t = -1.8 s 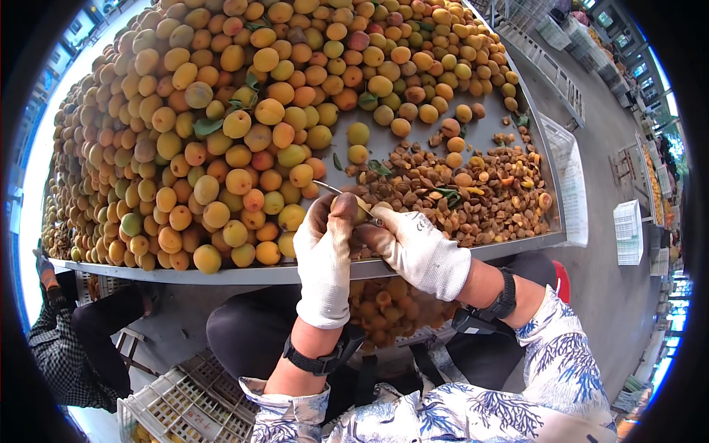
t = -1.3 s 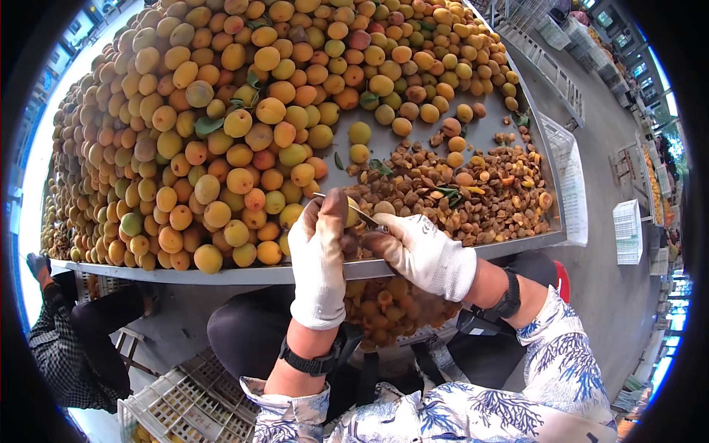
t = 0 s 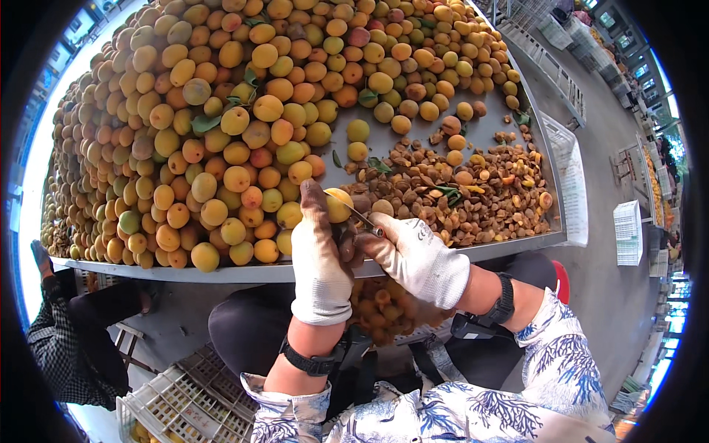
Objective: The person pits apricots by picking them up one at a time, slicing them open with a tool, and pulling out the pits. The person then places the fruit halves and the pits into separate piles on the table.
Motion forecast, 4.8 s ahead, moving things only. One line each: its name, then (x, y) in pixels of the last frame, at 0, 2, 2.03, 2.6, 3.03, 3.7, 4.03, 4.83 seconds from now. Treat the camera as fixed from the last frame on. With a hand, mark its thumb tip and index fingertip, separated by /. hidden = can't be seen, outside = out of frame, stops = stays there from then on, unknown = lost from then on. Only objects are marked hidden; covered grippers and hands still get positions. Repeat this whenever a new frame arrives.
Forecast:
curved knife with red handle: (363, 219) (359, 228) (359, 227) (352, 219) (353, 223) (359, 215) (364, 216) (358, 206)
yellow apricot: (335, 206) (346, 218) (346, 218) (343, 215) (345, 220) (349, 211) (352, 210) (347, 203)
left hand: (302, 190)/(346, 195) (359, 227)/(360, 219) (358, 227)/(359, 219) (352, 229)/(353, 218) (355, 228)/(354, 216) (353, 218)/(355, 198) (347, 213)/(363, 206) (338, 200)/(350, 207)
right hand: (360, 242)/(357, 239) (360, 243)/(377, 226) (359, 245)/(374, 226) (353, 246)/(360, 231) (354, 251)/(351, 245) (361, 240)/(365, 222) (360, 243)/(364, 222) (368, 229)/(373, 211)

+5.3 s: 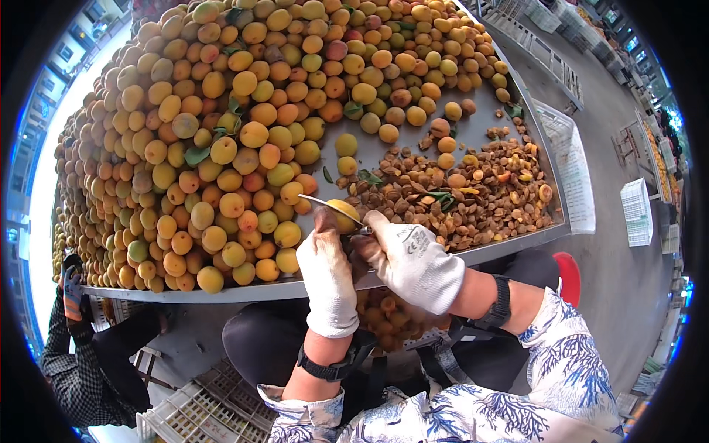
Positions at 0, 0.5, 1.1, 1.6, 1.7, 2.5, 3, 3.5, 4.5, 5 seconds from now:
curved knife with red handle: (352, 219) (346, 235) (344, 242) (347, 230) (347, 231) (353, 223) (344, 234) (403, 196) (377, 204) (401, 226)
yellow apricot: (339, 217) (331, 229) (335, 232) (335, 228) (333, 230) (342, 220) (331, 224) (299, 218) (363, 249) (316, 241)
left hand: (318, 218)/(342, 220) (314, 218)/(337, 230) (319, 226)/(336, 228) (321, 220)/(344, 234) (316, 218)/(340, 237) (329, 200)/(352, 211) (327, 219)/(339, 216) (313, 216)/(308, 200) (371, 261)/(362, 231) (313, 249)/(316, 210)
right hand: (360, 244)/(366, 227) (347, 246)/(342, 256) (350, 247)/(352, 280) (356, 250)/(367, 229) (352, 250)/(361, 229) (358, 243)/(367, 226) (351, 242)/(350, 279) (396, 219)/(391, 225) (368, 245)/(360, 241) (401, 278)/(393, 266)

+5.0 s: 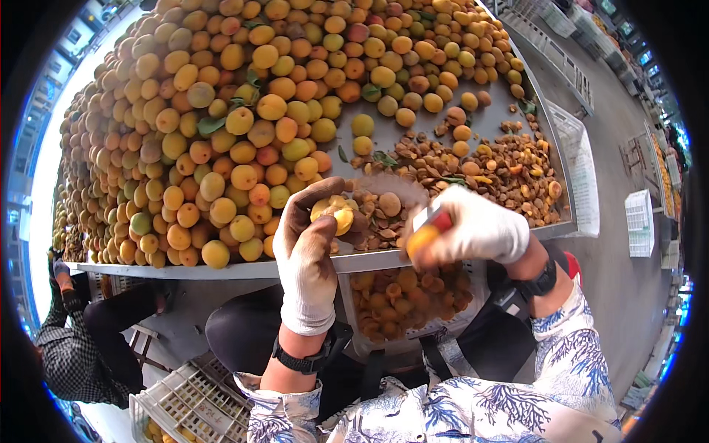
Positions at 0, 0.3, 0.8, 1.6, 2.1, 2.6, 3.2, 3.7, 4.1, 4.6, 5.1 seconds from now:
curved knife with red handle: (419, 206) (404, 216) (450, 196) (526, 161) (500, 150) (485, 142) (360, 185) (599, 251) (518, 163) (365, 115) (381, 161)
yellow apricot: (332, 216) (347, 216) (346, 216) (417, 232) (411, 230) (406, 229) (351, 204) hidden hidden hidden hidden
greenish-yellow apricot: (362, 125) (362, 125) (362, 125) (362, 125) (362, 125) (362, 125) (362, 125) (362, 125) (362, 125) (363, 128) (352, 185)
left hand: (329, 223)/(334, 185) (344, 222)/(343, 192) (339, 216)/(350, 188) (388, 194)/(420, 210) (392, 196)/(393, 208) (383, 186)/(403, 192) (315, 183)/(336, 167) (377, 191)/(391, 177) (437, 242)/(441, 240) (408, 235)/(417, 224) (370, 202)/(356, 167)
right hand: (417, 258)/(408, 246) (391, 273)/(381, 262) outside (500, 126)/(484, 203) (472, 126)/(451, 182) (458, 138)/(455, 175) (380, 223)/(381, 198) (596, 248)/(598, 243) (507, 173)/(511, 161) (364, 135)/(380, 117) (375, 202)/(364, 161)

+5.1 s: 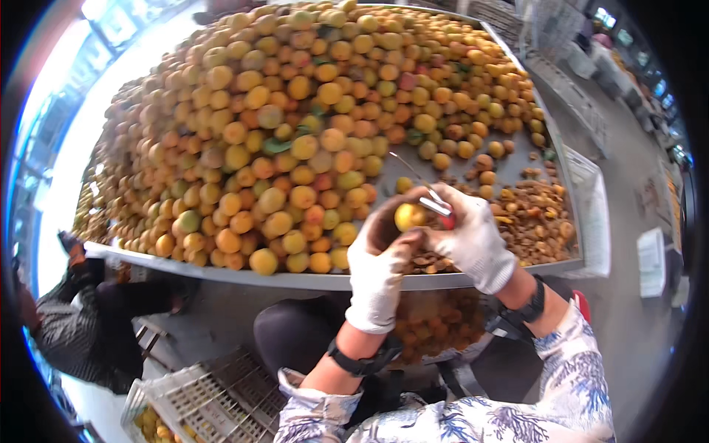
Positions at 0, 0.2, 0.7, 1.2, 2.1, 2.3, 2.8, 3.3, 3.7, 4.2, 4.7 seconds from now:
curved knife with red handle: (432, 200) (452, 213) (472, 195) (442, 230) (452, 231) (440, 227) (436, 225) (412, 226) (386, 226) (397, 228) (388, 240)
greenish-yellow apricot: (409, 217) (427, 224) (428, 228) (396, 229) (404, 236) (393, 235) (383, 237) (378, 231) (373, 234) (386, 235) (387, 237)
left hand: (420, 232)/(410, 203) (427, 236)/(426, 211) (436, 236)/(431, 207) (385, 231)/(397, 204) (398, 237)/(406, 206) (393, 231)/(402, 206) (384, 228)/(394, 206) (371, 228)/(379, 213) (387, 228)/(391, 216) (393, 228)/(398, 223) (386, 225)/(403, 228)
right hand: (423, 233)/(418, 198) (448, 239)/(430, 208) (471, 213)/(463, 199) (447, 241)/(444, 243) (458, 249)/(455, 232) (453, 237)/(445, 235) (444, 243)/(440, 239) (391, 258)/(394, 254) (392, 258)/(402, 246) (401, 256)/(400, 270) (398, 253)/(394, 281)

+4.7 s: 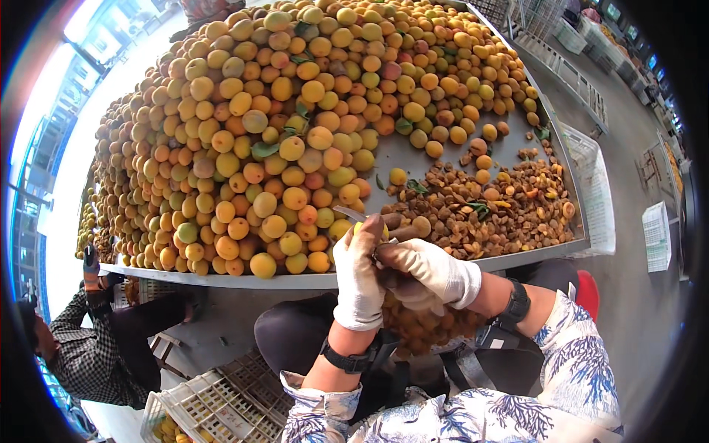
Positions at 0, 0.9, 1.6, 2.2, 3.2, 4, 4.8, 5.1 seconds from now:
curved knife with red handle: (374, 235) (423, 199) (436, 202) (539, 190) (482, 166) (473, 171) (408, 215) (437, 104)
greenish-yellow apricot: (372, 231) (415, 240) (388, 239) (421, 242) (429, 250) (428, 251) (408, 250) hidden
left hand: (370, 220)/(389, 220) (431, 251)/(412, 213) (384, 240)/(387, 209) (425, 244)/(423, 216) (437, 255)/(432, 231) (425, 256)/(427, 229) (417, 249)/(415, 231) (453, 291)/(462, 275)
right hand: (386, 246)/(386, 275) (418, 223)/(411, 233) (433, 230)/(432, 250) (523, 169)/(497, 232) (464, 155)/(466, 197) (454, 163)/(458, 187) (417, 230)/(428, 217) (432, 130)/(443, 119)

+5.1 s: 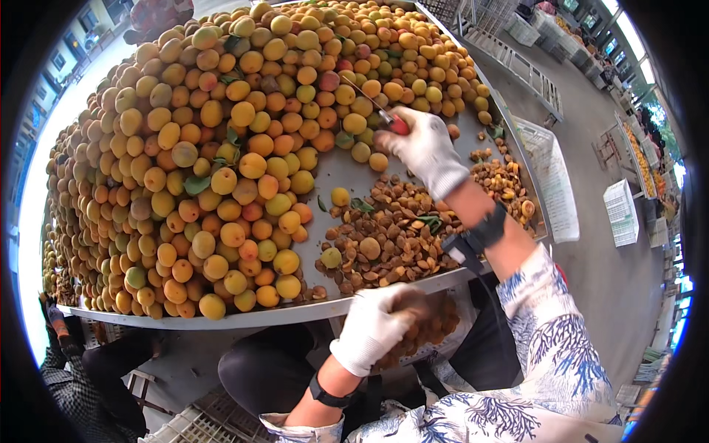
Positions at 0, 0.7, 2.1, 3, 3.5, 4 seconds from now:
curved knife with red handle: (383, 113) (388, 168) (398, 275) (401, 291) (371, 246) (355, 248)
large yellow apricot: (354, 124) (361, 208) (352, 275) (362, 295) (348, 246) (325, 237)
left hand: (413, 312)/(421, 293) (361, 274)/(346, 233) (362, 294)/(351, 256) (372, 319)/(367, 277) (351, 252)/(346, 220) (333, 228)/(330, 213)
right hand: (378, 142)/(390, 129) (385, 193)/(372, 196) (399, 293)/(426, 275) (404, 309)/(428, 295) (365, 269)/(365, 279) (351, 265)/(354, 262)

